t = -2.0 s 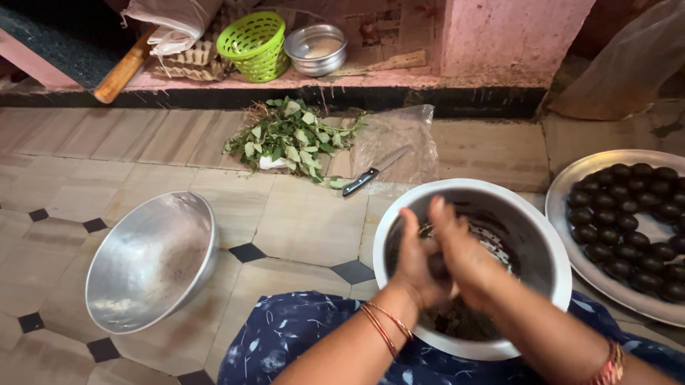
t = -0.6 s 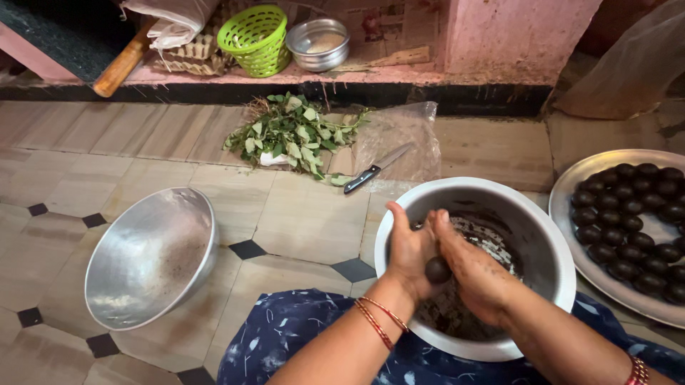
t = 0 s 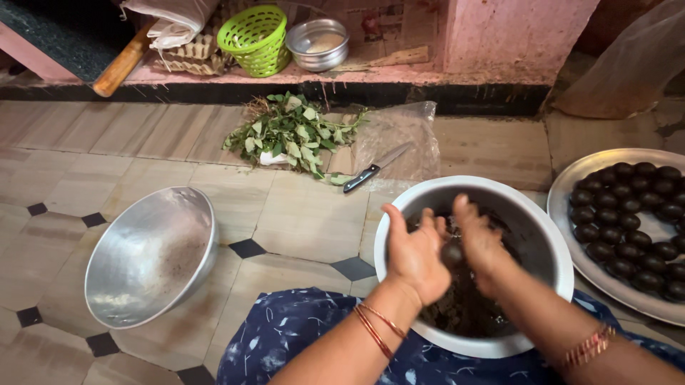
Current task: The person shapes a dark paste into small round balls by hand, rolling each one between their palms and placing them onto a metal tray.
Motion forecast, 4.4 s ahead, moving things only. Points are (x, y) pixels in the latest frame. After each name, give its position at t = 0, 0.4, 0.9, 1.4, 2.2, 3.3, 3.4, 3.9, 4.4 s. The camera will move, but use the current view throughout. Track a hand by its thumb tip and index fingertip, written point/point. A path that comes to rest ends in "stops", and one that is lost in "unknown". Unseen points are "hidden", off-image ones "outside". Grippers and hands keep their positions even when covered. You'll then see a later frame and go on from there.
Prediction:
dark paste ball: (453, 255) (442, 261) (458, 258) (464, 261) (452, 265) (452, 264) (431, 264) stops
left hand: (377, 205)/(447, 197) (372, 211)/(427, 210) (381, 209)/(450, 211) (393, 219)/(469, 222) (381, 214)/(444, 216) (411, 222)/(459, 228) (392, 202)/(462, 221) (376, 200)/(454, 202) (368, 204)/(432, 210)
right hand: (461, 196)/(472, 198) (440, 214)/(455, 206) (463, 198)/(483, 208) (464, 189)/(448, 204) (452, 218)/(463, 210) (457, 187)/(439, 216) (441, 210)/(421, 219) (437, 225)/(423, 228) (441, 223)/(433, 232)

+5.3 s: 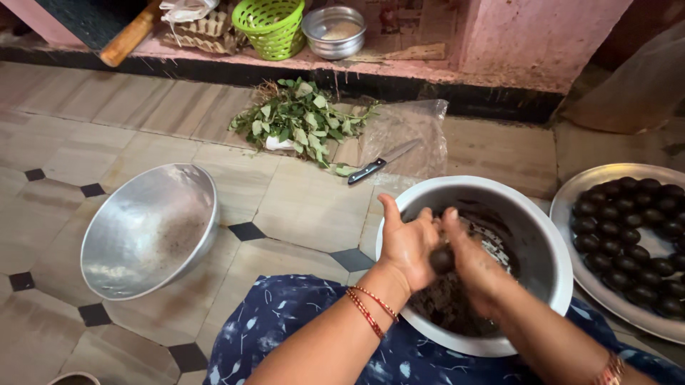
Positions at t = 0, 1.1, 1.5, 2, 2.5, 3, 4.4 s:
dark paste ball: (441, 260) (464, 256) (466, 258) (453, 261) (437, 258) (438, 262) (444, 242)
left hand: (378, 194)/(439, 204) (404, 204)/(477, 215) (403, 211)/(466, 227) (415, 207)/(484, 215) (401, 199)/(468, 210) (398, 193)/(479, 218) (384, 189)/(416, 174)
right hand: (451, 212)/(429, 219) (474, 183)/(462, 207) (479, 181)/(476, 198) (467, 189)/(454, 205) (451, 198)/(453, 215) (451, 218)/(443, 214) (482, 200)/(432, 212)

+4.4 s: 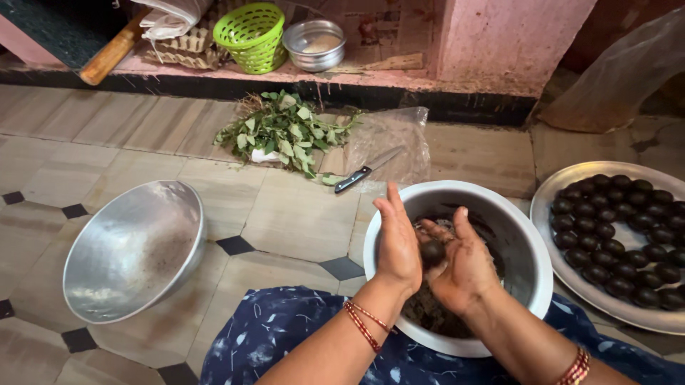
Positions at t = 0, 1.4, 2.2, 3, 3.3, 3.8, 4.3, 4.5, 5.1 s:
dark paste ball: (431, 252) (639, 231) hidden hidden hidden hidden hidden hidden hidden
left hand: (370, 204)/(401, 188) (365, 180)/(385, 166) (388, 215)/(372, 203) (381, 229)/(369, 227) (380, 235)/(371, 232) (378, 237)/(368, 234) (376, 240)/(370, 235) (377, 238)/(372, 234) (376, 237)/(373, 229)
right hand: (464, 210)/(418, 223) (625, 244)/(641, 228) (515, 219)/(515, 202) (428, 287)/(431, 282) (433, 280)/(431, 283) (449, 247)/(446, 241) (446, 234)/(453, 238) (456, 205)/(462, 235) (443, 235)/(449, 237)

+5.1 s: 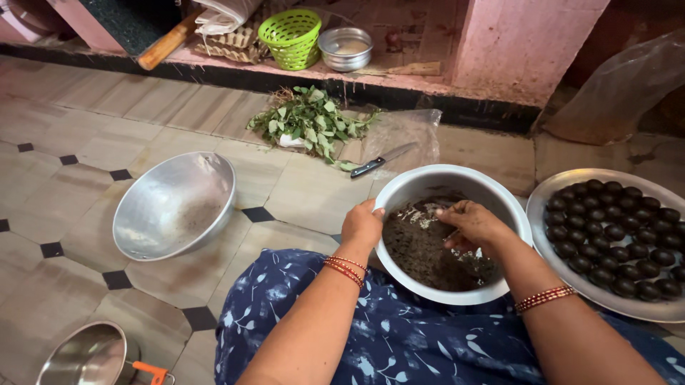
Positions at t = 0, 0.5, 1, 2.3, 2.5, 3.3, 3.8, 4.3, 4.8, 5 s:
dark paste ball: (453, 229) (445, 234) (441, 236) (443, 226) (440, 241) (447, 234) (434, 231) (435, 240) (441, 234) (444, 232)
right hand: (441, 212)/(446, 217) (435, 226)/(438, 222) (430, 227)/(431, 226) (432, 199)/(444, 224) (425, 215)/(432, 226) (434, 203)/(441, 229) (440, 209)/(425, 222) (431, 225)/(434, 228) (423, 231)/(423, 235) (422, 238)/(425, 234)

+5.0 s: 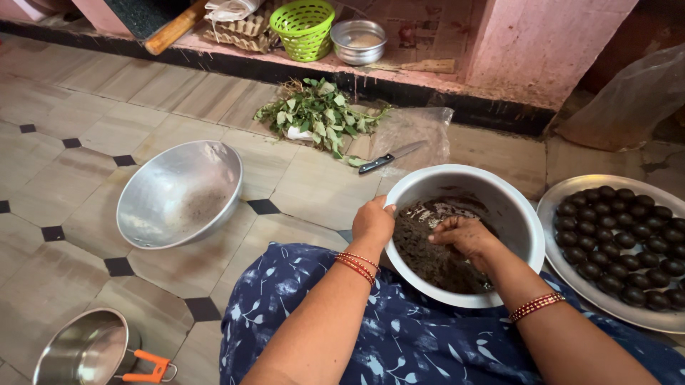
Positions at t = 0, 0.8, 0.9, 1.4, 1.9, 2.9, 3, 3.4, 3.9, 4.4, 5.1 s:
dark paste ball: (453, 232) (465, 223) (497, 206) hidden hidden (469, 212) (482, 196) (482, 197) (481, 198) hidden hidden
right hand: (431, 238)/(435, 233) (462, 201)/(458, 210) (501, 182)/(487, 196) (483, 193)/(480, 219) (464, 222)/(467, 218) (464, 196)/(462, 202) (488, 175)/(475, 187) (491, 172)/(490, 201) (491, 173)/(472, 187) (466, 190)/(464, 215) (466, 189)/(475, 215)

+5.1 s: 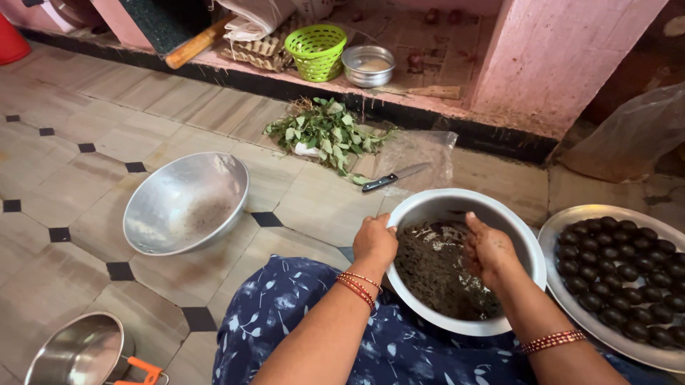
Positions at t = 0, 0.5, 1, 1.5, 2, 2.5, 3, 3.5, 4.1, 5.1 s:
dark paste ball: hidden (486, 245) (464, 241) (474, 243) (485, 244) (469, 238) (473, 243) (477, 247) (476, 239) (497, 236)
right hand: (469, 215)/(477, 242) (488, 212)/(481, 236) (469, 222)/(455, 232) (480, 210)/(483, 241) (482, 211)/(478, 237) (472, 213)/(455, 232) (466, 220)/(468, 246) (475, 215)/(471, 240) (491, 208)/(466, 230) (482, 213)/(488, 243)

